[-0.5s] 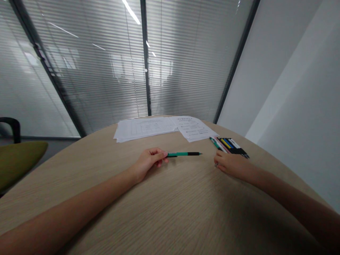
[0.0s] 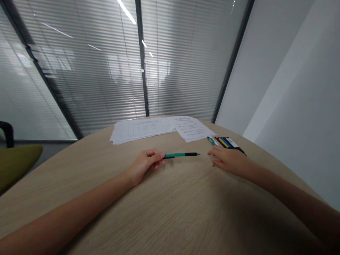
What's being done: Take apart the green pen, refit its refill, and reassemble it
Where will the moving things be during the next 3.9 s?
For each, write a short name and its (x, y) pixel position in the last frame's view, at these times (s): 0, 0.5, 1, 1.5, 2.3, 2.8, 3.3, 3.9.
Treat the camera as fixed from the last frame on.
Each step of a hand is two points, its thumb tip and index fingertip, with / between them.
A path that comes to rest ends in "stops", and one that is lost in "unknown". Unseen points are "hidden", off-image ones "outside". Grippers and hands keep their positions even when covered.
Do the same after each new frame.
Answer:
green pen barrel: (177, 155) (178, 157) (179, 159) (178, 157) (176, 153) (177, 154) (185, 178) (184, 192)
thin black ink refill: hidden hidden hidden (202, 157) (202, 150) (223, 144) (218, 144) (208, 149)
black rubber grip sleeve: (191, 154) (192, 156) (194, 159) (193, 156) (190, 151) (191, 153) (199, 182) (199, 188)
left hand: (166, 155)/(163, 160) (166, 157)/(163, 162) (167, 157)/(164, 163) (166, 157)/(163, 162) (166, 154)/(162, 158) (166, 155)/(163, 160) (174, 173)/(171, 176) (166, 198)/(169, 199)
right hand: (215, 162)/(210, 159) (208, 160)/(203, 156) (205, 162)/(202, 161) (208, 158)/(205, 157) (220, 148)/(218, 151) (236, 147)/(235, 148) (232, 146)/(231, 148) (222, 151)/(221, 154)

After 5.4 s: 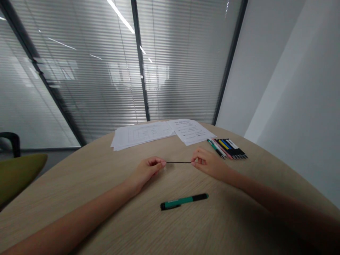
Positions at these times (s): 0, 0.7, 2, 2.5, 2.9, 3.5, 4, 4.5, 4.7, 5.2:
green pen barrel: (184, 201) (184, 201) (184, 201) (184, 201) (184, 201) (184, 201) (184, 201) (184, 201) (183, 200) (182, 178)
thin black ink refill: (177, 162) (168, 152) (179, 167) (179, 171) (180, 173) (198, 165) (200, 166) stops
black rubber grip sleeve: (199, 197) (199, 197) (199, 197) (199, 197) (199, 197) (199, 197) (199, 197) (199, 197) (198, 196) (196, 176)
left hand: (167, 163)/(165, 166) (159, 156)/(157, 159) (168, 165)/(165, 170) (169, 168)/(167, 173) (170, 169)/(168, 173) (168, 165)/(168, 173) (169, 169)/(169, 176) (169, 170)/(168, 176) (171, 174)/(169, 181) (174, 182)/(174, 181)
right hand: (193, 163)/(193, 165) (210, 160)/(210, 163) (196, 169)/(195, 172) (194, 175)/(194, 176) (193, 177)/(194, 179) (205, 172)/(206, 175) (204, 173)/(207, 176) (204, 200)/(200, 193) (200, 201)/(198, 198) (195, 179)/(195, 179)

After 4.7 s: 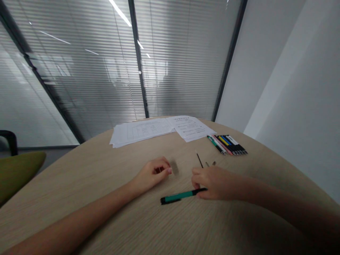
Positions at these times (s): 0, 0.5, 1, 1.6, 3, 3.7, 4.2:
green pen barrel: (184, 196) (182, 174) (183, 174) (180, 166) (178, 163) (180, 164) (177, 166)
black rubber grip sleeve: (199, 191) (196, 172) (196, 169) (201, 159) (197, 163) (194, 165) (194, 165)
left hand: (172, 170)/(169, 178) (175, 178)/(174, 177) (176, 178)/(180, 181) (173, 171)/(172, 173) (173, 170)/(171, 171) (172, 171)/(172, 172) (167, 167)/(169, 169)
right hand: (200, 196)/(199, 193) (195, 175)/(195, 175) (196, 172)/(195, 170) (201, 162)/(201, 160) (198, 166)/(194, 165) (199, 160)/(194, 157) (196, 156)/(190, 160)

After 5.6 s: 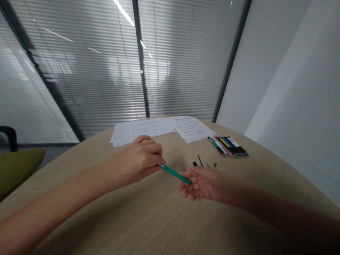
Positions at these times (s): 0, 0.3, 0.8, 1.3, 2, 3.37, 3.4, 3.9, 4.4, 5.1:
green pen barrel: (172, 171) (173, 175) (172, 172) (162, 161) (159, 161) (161, 172) (161, 172) (160, 173) (160, 174) (167, 181)
left hand: (161, 165)/(164, 167) (166, 163)/(166, 170) (163, 161)/(162, 166) (154, 157)/(154, 160) (150, 158)/(151, 161) (150, 169)/(149, 173) (150, 169)/(149, 173) (150, 169)/(150, 176) (150, 170)/(149, 176) (157, 177)/(158, 183)
right hand: (188, 166)/(182, 181) (186, 172)/(183, 183) (187, 187)/(183, 187) (187, 175)/(186, 177) (189, 162)/(188, 168) (184, 162)/(187, 166) (184, 163)/(187, 167) (185, 164)/(187, 169) (184, 165)/(187, 168) (190, 159)/(185, 159)

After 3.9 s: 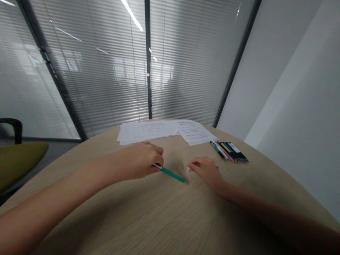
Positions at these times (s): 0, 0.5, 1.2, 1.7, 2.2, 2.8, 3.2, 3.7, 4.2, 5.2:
green pen barrel: (167, 171) (167, 172) (173, 179) (189, 162) (169, 160) (170, 164) (171, 165) stops
black rubber grip sleeve: (202, 166) (202, 166) (202, 166) (202, 166) (202, 166) hidden hidden hidden hidden (195, 155)
small white plastic pen insert: (189, 169) (188, 170) (189, 169) (189, 169) (190, 165) (192, 161) (191, 161) hidden hidden hidden
left hand: (158, 167)/(157, 173) (157, 168)/(156, 174) (164, 174)/(165, 181) (178, 170)/(180, 170) (166, 167)/(164, 165) (163, 168)/(164, 166) (164, 170)/(165, 168) (164, 172)/(166, 170) (164, 171)/(170, 169) (167, 175)/(172, 173)
right hand: (188, 165)/(190, 170) (187, 166)/(189, 170) (193, 161)/(189, 160) (194, 160)/(191, 163) (189, 169)/(188, 169) (195, 164)/(192, 163) (195, 162)/(191, 162) (195, 165)/(187, 162) (196, 166)/(189, 159) (198, 155)/(194, 151)

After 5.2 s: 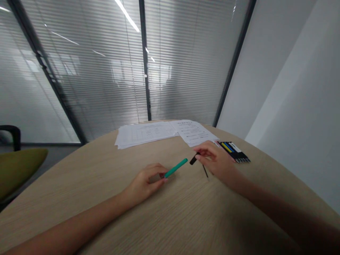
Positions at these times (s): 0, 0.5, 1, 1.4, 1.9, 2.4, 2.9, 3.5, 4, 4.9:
green pen barrel: (172, 171) (174, 172) (173, 174) (174, 177) (172, 170) (171, 168) (171, 168) (172, 171) (171, 170) (169, 164)
thin black ink refill: (205, 170) (205, 170) (205, 170) (205, 170) (205, 170) (206, 174) (195, 175) (205, 152) (205, 149) hidden
black rubber grip sleeve: (194, 159) (193, 159) (192, 164) (186, 172) (181, 164) (179, 161) (179, 161) (180, 164) (180, 164) (175, 156)
right hand: (197, 157)/(193, 154) (200, 158)/(196, 158) (198, 162)/(197, 163) (191, 171)/(190, 166) (200, 152)/(194, 145) (203, 169)/(203, 174) (199, 171)/(199, 174) (208, 153)/(205, 152) (217, 143)/(218, 141) (208, 161)/(202, 156)

